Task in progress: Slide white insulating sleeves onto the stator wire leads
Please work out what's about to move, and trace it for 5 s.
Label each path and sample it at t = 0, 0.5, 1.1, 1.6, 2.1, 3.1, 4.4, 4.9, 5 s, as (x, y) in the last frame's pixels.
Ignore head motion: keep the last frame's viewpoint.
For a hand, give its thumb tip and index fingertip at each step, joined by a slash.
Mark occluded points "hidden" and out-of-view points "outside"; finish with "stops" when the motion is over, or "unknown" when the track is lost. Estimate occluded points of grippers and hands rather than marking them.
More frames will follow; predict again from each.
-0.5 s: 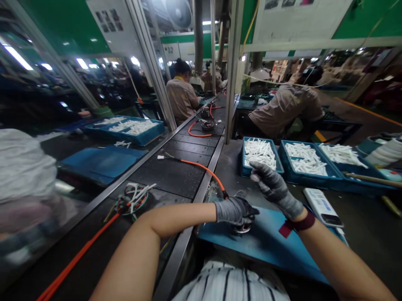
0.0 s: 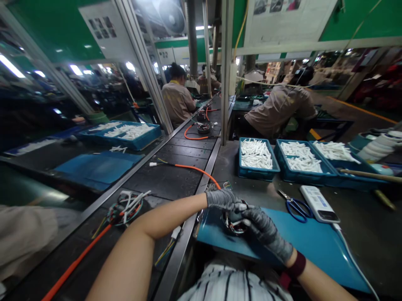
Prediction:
stator with orange cable: (236, 218) (235, 216) (237, 216) (237, 215) (221, 195) (225, 191) (219, 194) stops
right hand: (245, 223)/(236, 214) (238, 205)/(232, 201) (239, 205)/(233, 200) (247, 229)/(241, 228) (245, 198)/(240, 197) unknown

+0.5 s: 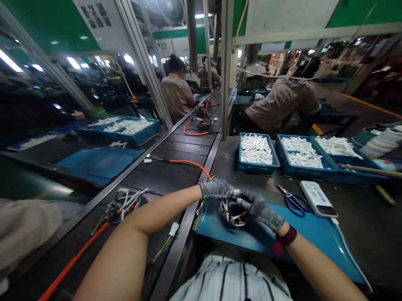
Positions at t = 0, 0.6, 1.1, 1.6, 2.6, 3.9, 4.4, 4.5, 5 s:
stator with orange cable: (234, 211) (235, 211) (236, 210) (220, 191) (225, 186) (219, 189) stops
left hand: (234, 194)/(227, 197) (232, 194)/(231, 192) (225, 195)/(222, 194) (229, 206)/(230, 196) (224, 191)/(228, 186) (227, 200)/(229, 192) stops
right hand: (236, 200)/(232, 196) (237, 201)/(232, 195) (245, 224)/(240, 222) (244, 194)/(239, 193) unknown

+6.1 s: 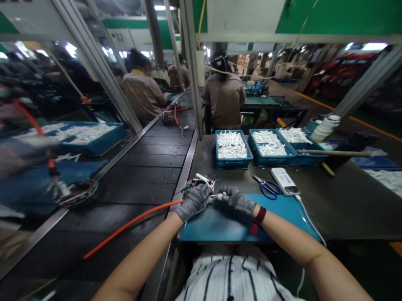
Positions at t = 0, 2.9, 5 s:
left hand: (210, 196)/(209, 189) (207, 188)/(210, 185) (211, 194)/(213, 189)

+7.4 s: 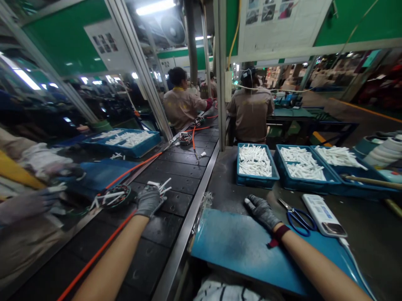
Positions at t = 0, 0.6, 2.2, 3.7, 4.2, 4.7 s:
stator with orange cable: (153, 196) (93, 260) stops
stator with orange cable: (199, 121) (199, 121) (199, 121) (199, 121) (196, 138) (194, 146)
left hand: (168, 194)/(163, 188) (213, 191)/(209, 182) (213, 192)/(209, 184) (201, 178)/(197, 175) unknown
right hand: (245, 200)/(245, 199) (259, 170)/(259, 166) (262, 164)/(261, 162) unknown

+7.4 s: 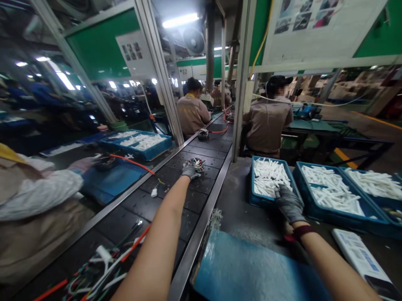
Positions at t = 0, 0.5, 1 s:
stator with orange cable: (195, 166) (209, 186) hidden
left hand: (201, 175)/(196, 162) (219, 191)/(214, 182) unknown

